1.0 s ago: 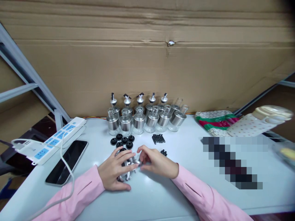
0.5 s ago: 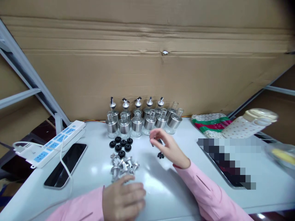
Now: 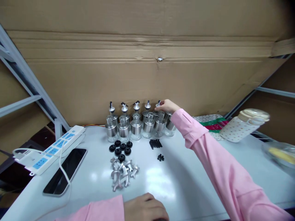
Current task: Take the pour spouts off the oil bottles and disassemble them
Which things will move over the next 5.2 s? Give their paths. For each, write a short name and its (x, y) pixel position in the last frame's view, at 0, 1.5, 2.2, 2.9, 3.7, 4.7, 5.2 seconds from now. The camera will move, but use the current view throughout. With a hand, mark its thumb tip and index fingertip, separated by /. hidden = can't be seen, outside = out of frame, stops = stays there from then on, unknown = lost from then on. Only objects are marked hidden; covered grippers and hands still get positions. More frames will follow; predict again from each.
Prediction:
glass oil bottle with steel sleeve: (157, 117) (146, 183) (149, 182) (148, 185) (168, 125) (158, 116) (158, 116)
silver pour spout: (159, 105) (143, 146) (151, 140) (157, 162) (183, 117) (183, 113) (183, 118)
black spout lever: (159, 101) (144, 138) (151, 132) (161, 167) (180, 117) (184, 113) (189, 117)
left hand: outside (158, 203)/(158, 191) (160, 211)/(158, 195) (159, 209)/(158, 190) (156, 189)/(156, 182) stops
right hand: (156, 102)/(158, 102) (144, 149)/(137, 149) (154, 142)/(144, 145) (155, 163)/(151, 167) (170, 116)/(175, 116) (176, 109)/(175, 106) (180, 111)/(178, 110)

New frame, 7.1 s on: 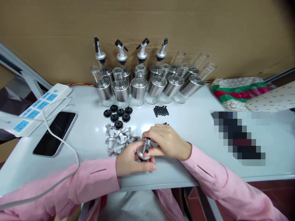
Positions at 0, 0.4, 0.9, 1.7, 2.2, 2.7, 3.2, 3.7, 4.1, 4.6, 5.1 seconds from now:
silver pour spout: (145, 151) (145, 156) (145, 155) (146, 155) (147, 155) (146, 152) (146, 157) (148, 153) stops
black spout lever: (147, 144) (147, 146) (147, 144) (176, 113) (169, 110) stops
small black spout cap: hidden hidden hidden (147, 142) (146, 142) (146, 141) (146, 144) (151, 140) (160, 120) (172, 120) (169, 123)
left hand: (159, 167)/(152, 156) (160, 168)/(151, 166) (160, 168)/(150, 168) (160, 166)/(152, 163) (160, 167)/(152, 162) (156, 162)/(152, 161) (161, 172)/(152, 166) (158, 163)/(152, 160) (158, 165)/(154, 157) stops
right hand: (143, 156)/(144, 141) (141, 154)/(152, 145) (145, 145)/(152, 145) (176, 113)/(170, 112) (175, 113)/(167, 106) (170, 112)/(163, 111) (148, 143)/(142, 145) (149, 135)/(160, 145) (161, 120)/(160, 119) (174, 120)/(173, 120) (173, 127)/(165, 123)

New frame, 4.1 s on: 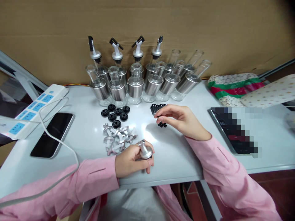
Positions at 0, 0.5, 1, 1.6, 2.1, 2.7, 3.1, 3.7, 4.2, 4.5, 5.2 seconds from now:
small black spout cap: (157, 118) (170, 117) (166, 121) (164, 122) (163, 123) (163, 123) hidden hidden hidden hidden hidden
right hand: (158, 118)/(158, 117) (172, 118)/(171, 118) (170, 124)/(163, 121) (165, 127)/(160, 122) (161, 129)/(158, 121) (162, 128)/(159, 122) (161, 131)/(154, 128) (168, 128)/(160, 123) (159, 131)/(158, 123) (159, 126)/(157, 125) (150, 151)/(141, 141)

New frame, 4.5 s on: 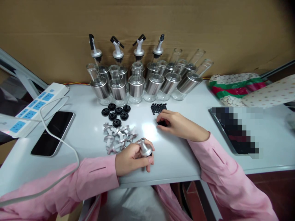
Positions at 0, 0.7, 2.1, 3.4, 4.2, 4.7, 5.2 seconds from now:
silver pour spout: (145, 149) (145, 148) (146, 138) (148, 135) (155, 143) (154, 138) (172, 119)
black ribbed stopper: hidden hidden (142, 141) (144, 135) (148, 143) (146, 138) (122, 116)
left hand: (156, 159)/(152, 152) (152, 159)/(152, 148) (145, 136)/(146, 147) (144, 130)/(143, 144) (154, 153)/(142, 142) (149, 145)/(141, 133) (122, 118)/(121, 128)
right hand: (159, 125)/(157, 124) (151, 150)/(142, 140) (150, 140)/(145, 136) (151, 135)/(149, 135) (162, 142)/(162, 145) (158, 130)/(168, 143) (176, 124)/(166, 124)

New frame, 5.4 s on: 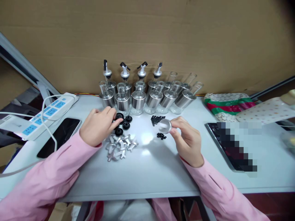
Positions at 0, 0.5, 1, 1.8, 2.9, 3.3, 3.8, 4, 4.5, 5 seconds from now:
silver pour spout: (165, 126) (158, 128) (150, 130) (127, 144) hidden hidden hidden hidden hidden hidden
glass oil bottle with steel sleeve: (153, 86) (153, 86) (153, 86) (153, 86) (153, 87) (202, 66) (153, 176) (147, 181) (149, 182) (148, 173)
silver pour spout: (158, 72) (158, 72) (158, 72) (158, 72) (158, 70) hidden (163, 160) (159, 158) (161, 154) (167, 141)
black spout lever: (160, 64) (160, 64) (160, 64) (160, 64) (238, 19) hidden (168, 149) (162, 149) (169, 140) (183, 134)
left hand: (121, 118)/(114, 120) (118, 119)/(115, 117) (154, 187)/(155, 185) (155, 207)/(166, 192) (157, 189)/(164, 185) (158, 195)/(163, 167) (161, 199)/(158, 161) unknown
right hand: (170, 129)/(165, 129) (162, 130)/(158, 130) (155, 133)/(151, 131) (124, 157)/(121, 136) (160, 63)/(159, 65) unknown

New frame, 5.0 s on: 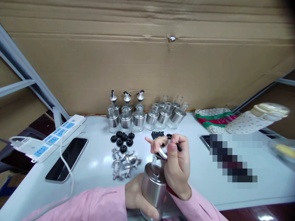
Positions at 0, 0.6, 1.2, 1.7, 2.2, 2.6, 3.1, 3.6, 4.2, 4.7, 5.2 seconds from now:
glass oil bottle with steel sleeve: (154, 187) (157, 190) (167, 131) (151, 113) (153, 105) stops
silver pour spout: (165, 150) (178, 166) (192, 116) (159, 106) (161, 113) (148, 164) (151, 172) stops
black spout lever: (176, 144) (180, 163) (194, 117) hidden hidden hidden (163, 133) (170, 136) (172, 137) (168, 134) (168, 137)
left hand: outside/(164, 202) outside/(168, 206) (159, 193)/(159, 174) (157, 183)/(158, 175) (154, 175)/(158, 174) (148, 166)/(158, 168) (157, 171)/(154, 178) stops
right hand: (173, 142)/(170, 145) (164, 162)/(164, 157) (171, 113)/(180, 117) (150, 106)/(155, 106) (155, 114)/(155, 111) (149, 165)/(139, 158) (163, 137)/(156, 126) (173, 136)/(170, 135) (171, 137)/(171, 139) (170, 138)/(170, 140) (170, 136)/(167, 136)

